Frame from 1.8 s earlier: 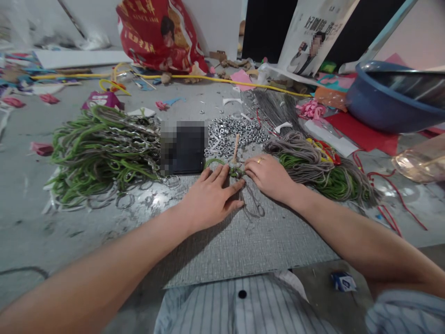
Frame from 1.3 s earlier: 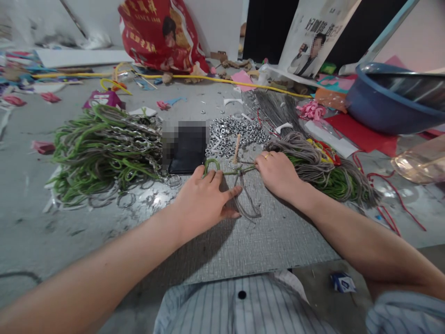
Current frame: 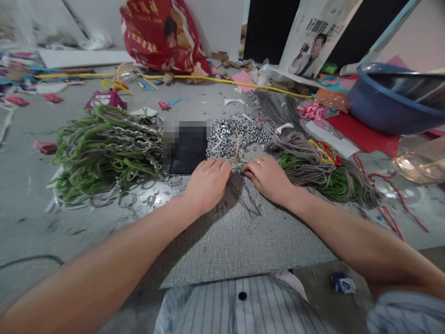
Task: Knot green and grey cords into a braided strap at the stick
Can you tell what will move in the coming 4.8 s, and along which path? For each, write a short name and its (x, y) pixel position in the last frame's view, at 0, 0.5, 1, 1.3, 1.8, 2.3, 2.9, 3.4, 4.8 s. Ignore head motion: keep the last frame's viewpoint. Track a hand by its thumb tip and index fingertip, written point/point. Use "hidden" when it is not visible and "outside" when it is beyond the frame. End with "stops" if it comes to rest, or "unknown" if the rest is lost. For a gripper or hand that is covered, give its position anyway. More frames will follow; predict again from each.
left hand: (225, 175)/(226, 176) (223, 182)/(236, 178) (221, 182)/(235, 181) (219, 182)/(233, 184) (223, 184)/(234, 176) (222, 185)/(234, 181) (223, 185)/(231, 180) (222, 179)/(222, 176) (228, 184)/(222, 188)
right hand: (244, 173)/(245, 173) (248, 178)/(241, 179) (251, 181)/(239, 180) (250, 181)/(243, 184) (250, 181)/(240, 178) (251, 182)/(241, 183) (251, 182)/(242, 181) (247, 172)/(247, 173) (250, 185)/(250, 189)

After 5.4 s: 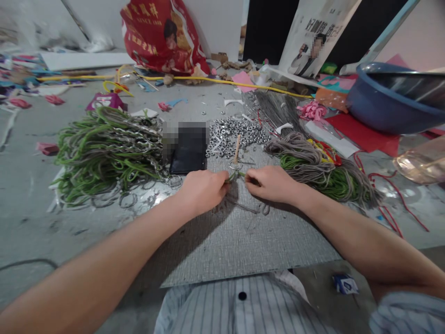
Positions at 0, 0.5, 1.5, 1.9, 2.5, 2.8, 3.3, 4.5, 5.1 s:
left hand: (227, 185)/(220, 185) (230, 215)/(218, 184) (216, 178)/(214, 179) (234, 203)/(230, 204) (236, 205)/(225, 209) (237, 199)/(227, 203) (235, 192)/(227, 195) (228, 183)/(226, 185) (225, 186)/(228, 187)
right hand: (248, 184)/(248, 186) (249, 205)/(251, 185) (257, 163)/(260, 166) (274, 146)/(268, 147) (279, 140)/(272, 139) (276, 144)/(270, 141) (254, 164)/(247, 161) (245, 170)/(239, 169) (236, 188)/(231, 187)

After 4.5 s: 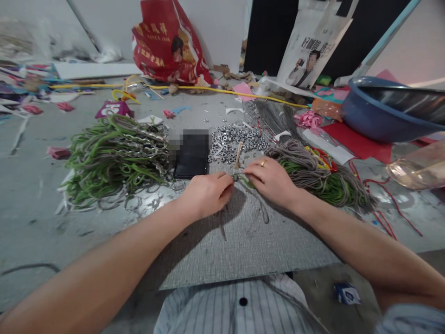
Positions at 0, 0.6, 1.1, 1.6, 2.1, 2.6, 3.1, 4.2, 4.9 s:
left hand: (230, 187)/(228, 189) (227, 190)/(230, 191) (227, 190)/(230, 190) (227, 186)/(228, 186) (247, 195)/(238, 189) (249, 195)/(238, 193) (239, 188)/(236, 193) (238, 182)/(230, 192) (229, 185)/(231, 187)
right hand: (246, 175)/(240, 174) (237, 192)/(233, 191) (239, 193)/(234, 192) (268, 184)/(268, 185) (250, 172)/(253, 175) (249, 170)/(253, 172) (252, 166)/(255, 169) (243, 183)/(239, 185) (243, 184)/(242, 185)

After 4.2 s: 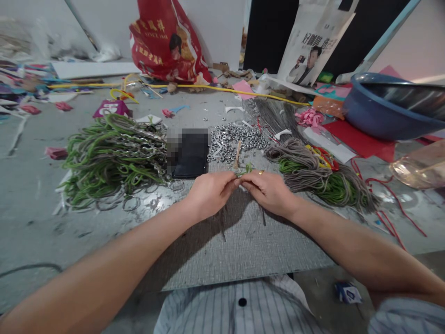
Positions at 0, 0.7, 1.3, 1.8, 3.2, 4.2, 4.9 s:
green and grey cord strap: (239, 179) (236, 180) (236, 180) (236, 180) (231, 182) stops
left hand: (237, 182)/(229, 192) (228, 185)/(230, 187) (231, 186)/(232, 187) (229, 184)/(230, 189) (211, 192)/(209, 196) (224, 187)/(226, 191) (211, 188)/(218, 187)
right hand: (243, 182)/(238, 185) (242, 183)/(241, 185) (239, 185)/(239, 186) (239, 185)/(239, 184) (239, 189)/(240, 186) (235, 191)/(233, 186) (234, 191)/(236, 186)

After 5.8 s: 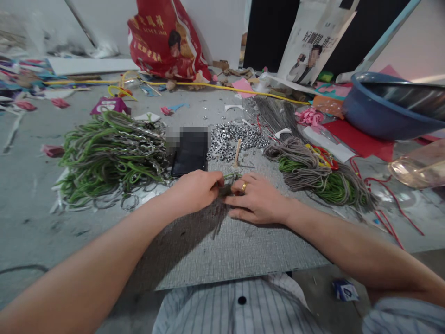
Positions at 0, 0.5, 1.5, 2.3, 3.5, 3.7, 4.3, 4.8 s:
green and grey cord strap: (228, 183) (230, 183) (222, 183) (226, 181) (236, 181) stops
left hand: (215, 189)/(219, 189) (212, 187)/(215, 189) (188, 200)/(187, 205) (218, 159)/(214, 165) (232, 186)/(244, 176) (234, 181)/(238, 182) (234, 180)/(236, 183) (231, 179)/(234, 184)
right hand: (230, 215)/(224, 203) (237, 194)/(235, 193) (229, 222)/(218, 199) (232, 202)/(227, 193) (237, 179)/(241, 188) (238, 177)/(240, 188) (241, 178)/(238, 174) (245, 173)/(243, 176)

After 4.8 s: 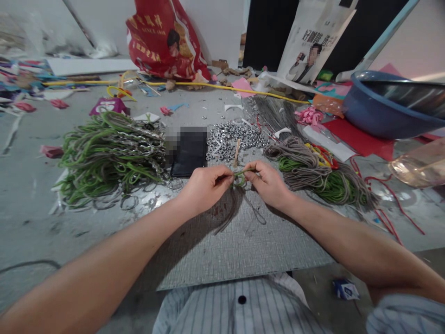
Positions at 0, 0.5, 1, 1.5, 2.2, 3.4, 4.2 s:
left hand: (231, 179)/(234, 184) (228, 178)/(230, 182) (228, 177)/(230, 181) (229, 182)/(237, 164) (232, 176)/(234, 179) stops
right hand: (245, 172)/(243, 175) (248, 168)/(244, 166) (241, 174)/(237, 175) (239, 175)/(237, 179) (240, 171)/(243, 186) (239, 173)/(243, 184) (240, 177)/(238, 179)

